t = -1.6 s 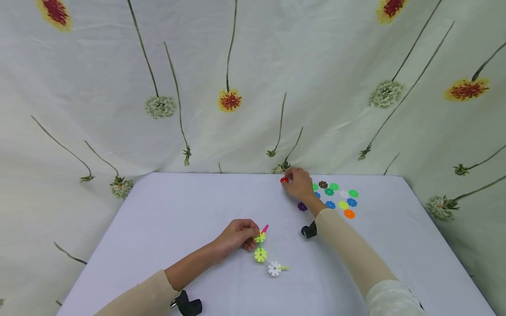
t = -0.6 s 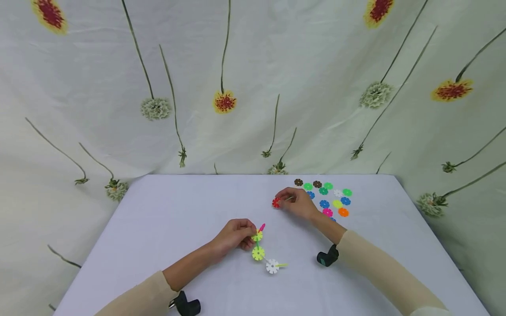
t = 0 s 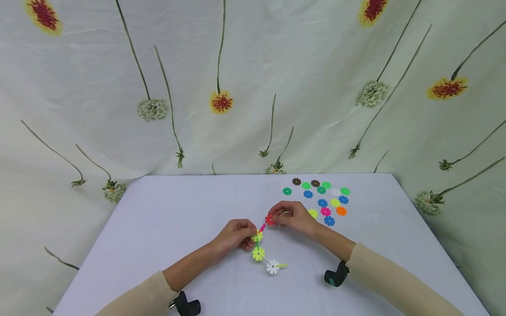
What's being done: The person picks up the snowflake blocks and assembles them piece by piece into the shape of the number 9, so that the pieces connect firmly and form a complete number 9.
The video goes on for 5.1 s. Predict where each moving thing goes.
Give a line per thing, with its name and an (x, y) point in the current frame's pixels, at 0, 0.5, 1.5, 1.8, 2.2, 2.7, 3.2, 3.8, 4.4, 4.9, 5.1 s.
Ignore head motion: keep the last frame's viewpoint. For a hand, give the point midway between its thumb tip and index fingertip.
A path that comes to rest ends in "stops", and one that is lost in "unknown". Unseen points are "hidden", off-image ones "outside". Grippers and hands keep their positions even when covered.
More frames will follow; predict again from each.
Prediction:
chain of linked snowflake blocks: (259, 254) (258, 254) (270, 264) (271, 265) (268, 267) (268, 267) (267, 267) (268, 268) (267, 269) (268, 271) (271, 270)
red snowflake block: (270, 219) (267, 224) (265, 231) (264, 230) (261, 231) (262, 232) (261, 232) (262, 233) (261, 234) stops
purple snowflake block: (295, 205) (295, 205) (295, 205) (295, 205) (295, 205) (294, 204) (291, 205) (279, 218) (268, 228) stops
right hand: (262, 216) (258, 219) (258, 222) (261, 219) (283, 203) (286, 203) (283, 203) (270, 215) (261, 226) stops

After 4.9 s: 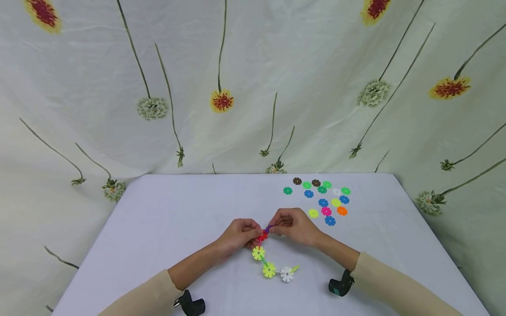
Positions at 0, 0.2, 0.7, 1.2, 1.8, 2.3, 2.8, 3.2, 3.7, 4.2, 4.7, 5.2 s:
chain of linked snowflake blocks: (269, 270) (271, 270) (271, 270) (268, 270) (267, 271) (269, 272) (270, 271) (271, 270) (270, 270) (270, 270) (284, 268) (285, 268)
dark green snowflake block: (288, 190) (288, 190) (288, 190) (287, 190) (288, 190) (283, 199) (280, 215) (275, 225) stops
right hand: (260, 229) (260, 228) (268, 215) (277, 192) (277, 190) (275, 195) (271, 211) (266, 219) (264, 219) (262, 221) (264, 217) (267, 219)

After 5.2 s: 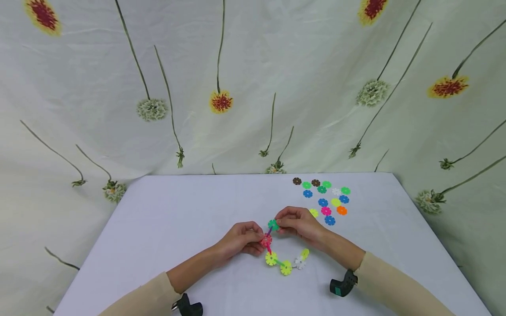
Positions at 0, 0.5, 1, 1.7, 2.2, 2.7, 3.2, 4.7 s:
red snowflake block: (266, 241) (264, 245) (261, 245) (258, 246) (258, 248) (257, 248) (257, 248) (259, 253)
dark green snowflake block: (274, 226) (270, 230) (268, 230) (266, 231) (266, 231) (266, 232) (266, 232) (264, 236)
yellow snowflake block: (314, 212) (314, 212) (313, 212) (313, 212) (307, 211) (290, 221) (277, 229) (270, 230)
right hand: (267, 219) (264, 223) (281, 220) (304, 210) (299, 208) (282, 218) (270, 227) (290, 225)

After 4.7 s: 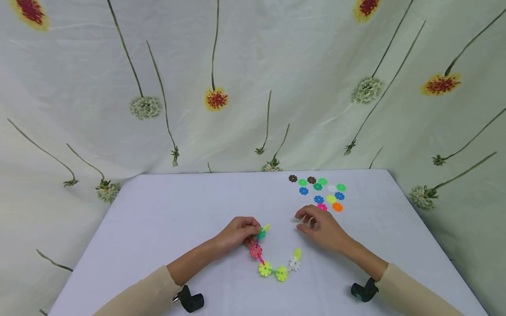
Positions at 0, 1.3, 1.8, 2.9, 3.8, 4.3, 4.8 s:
red snowflake block: (255, 251) (255, 251) (254, 251) (255, 253) (257, 255) (258, 261) (256, 263)
blue snowflake block: hidden (322, 214) (303, 215) (276, 225) (274, 228) (273, 229) (270, 230)
right hand: (286, 223) (313, 212) (294, 213) (266, 220) (264, 224) (266, 221) (273, 213)

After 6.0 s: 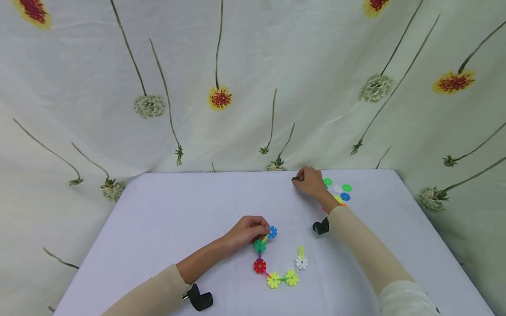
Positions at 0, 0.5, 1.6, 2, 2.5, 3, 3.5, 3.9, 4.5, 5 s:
red snowflake block: (260, 266) (259, 267) (260, 268) (260, 268) (261, 269) (266, 275) stops
brown snowflake block: (296, 178) (294, 189) (288, 224) (284, 231) (281, 233) (278, 235) stops
right hand: (286, 178) (286, 188) (279, 221) (276, 229) (272, 233) (269, 233) (283, 219) (295, 200) (298, 189) (298, 188)

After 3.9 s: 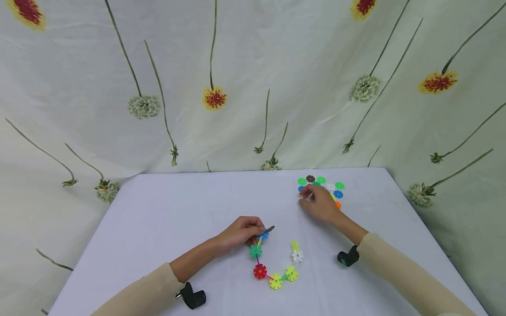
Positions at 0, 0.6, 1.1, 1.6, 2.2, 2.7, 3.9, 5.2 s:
blue snowflake block: (301, 189) (302, 188) (302, 187) (301, 193) (289, 214) (284, 220) (279, 229) (277, 228)
right hand: (289, 198) (293, 188) (292, 187) (291, 191) (279, 210) (275, 216) (268, 225) (270, 221)

